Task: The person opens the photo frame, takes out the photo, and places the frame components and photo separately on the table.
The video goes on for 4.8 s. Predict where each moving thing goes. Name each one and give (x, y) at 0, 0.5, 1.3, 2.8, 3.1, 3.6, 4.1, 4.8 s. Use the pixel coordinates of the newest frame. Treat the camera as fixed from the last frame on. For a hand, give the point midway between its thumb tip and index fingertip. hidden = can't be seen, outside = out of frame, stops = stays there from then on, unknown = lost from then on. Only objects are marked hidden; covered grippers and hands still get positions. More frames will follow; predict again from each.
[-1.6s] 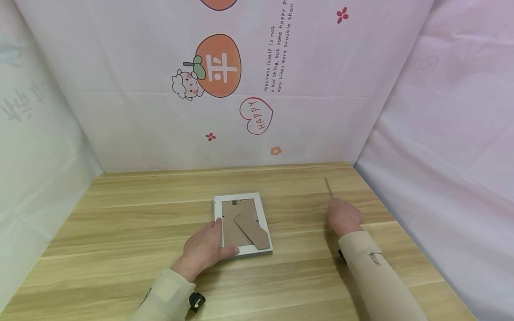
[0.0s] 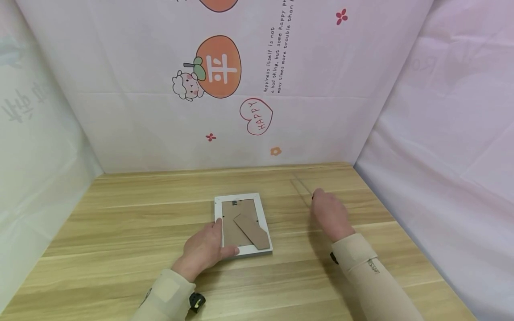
screwdriver with black handle: (309, 192) (299, 193) (281, 205) (274, 211) (274, 211) (275, 208) (276, 203) (277, 209)
right hand: (323, 201) (310, 201) (293, 209) (285, 216) (285, 216) (287, 214) (287, 208) (288, 212)

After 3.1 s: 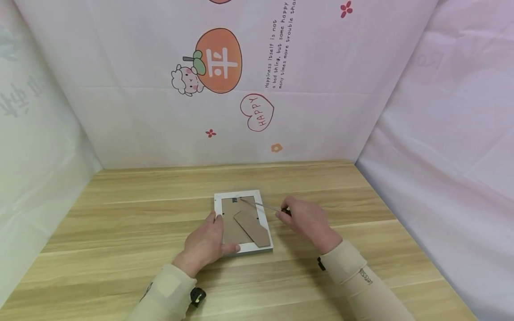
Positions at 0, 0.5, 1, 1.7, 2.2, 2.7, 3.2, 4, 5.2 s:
right hand: (286, 215) (287, 212) (288, 206) (289, 211) stops

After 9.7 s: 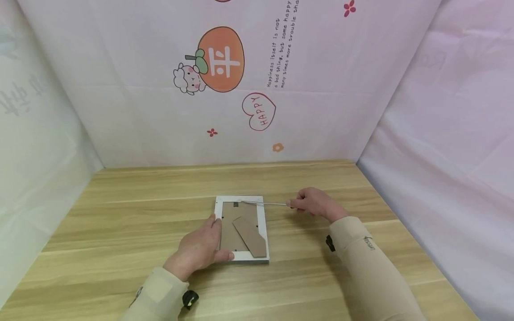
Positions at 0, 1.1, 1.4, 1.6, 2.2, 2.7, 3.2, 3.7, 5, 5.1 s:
screwdriver with black handle: (283, 204) (282, 205) (283, 206) (284, 206) (281, 202) (280, 205) (281, 205) (279, 199) (278, 189) (278, 188)
right hand: (298, 206) (299, 207) (301, 210) (302, 211) (295, 209) (295, 210) (295, 209) (294, 200) (292, 186) (292, 186)

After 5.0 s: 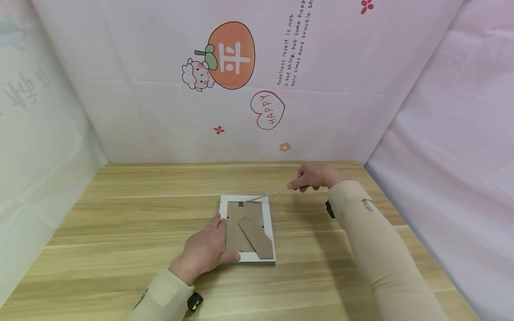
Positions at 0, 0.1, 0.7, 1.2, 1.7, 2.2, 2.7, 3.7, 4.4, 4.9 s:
screwdriver with black handle: (286, 190) (286, 190) (289, 195) (292, 195) (292, 195) (291, 196) (293, 198) stops
right hand: (300, 188) (300, 188) (306, 196) (306, 201) (306, 204) (303, 205) (306, 207) stops

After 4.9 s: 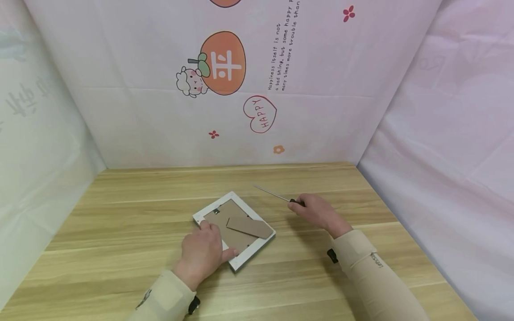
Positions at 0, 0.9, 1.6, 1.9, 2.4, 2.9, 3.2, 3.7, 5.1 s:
left hand: (228, 245) (225, 234) (223, 234) (224, 235) (224, 242) (224, 243) (224, 245) (224, 247) (225, 249)

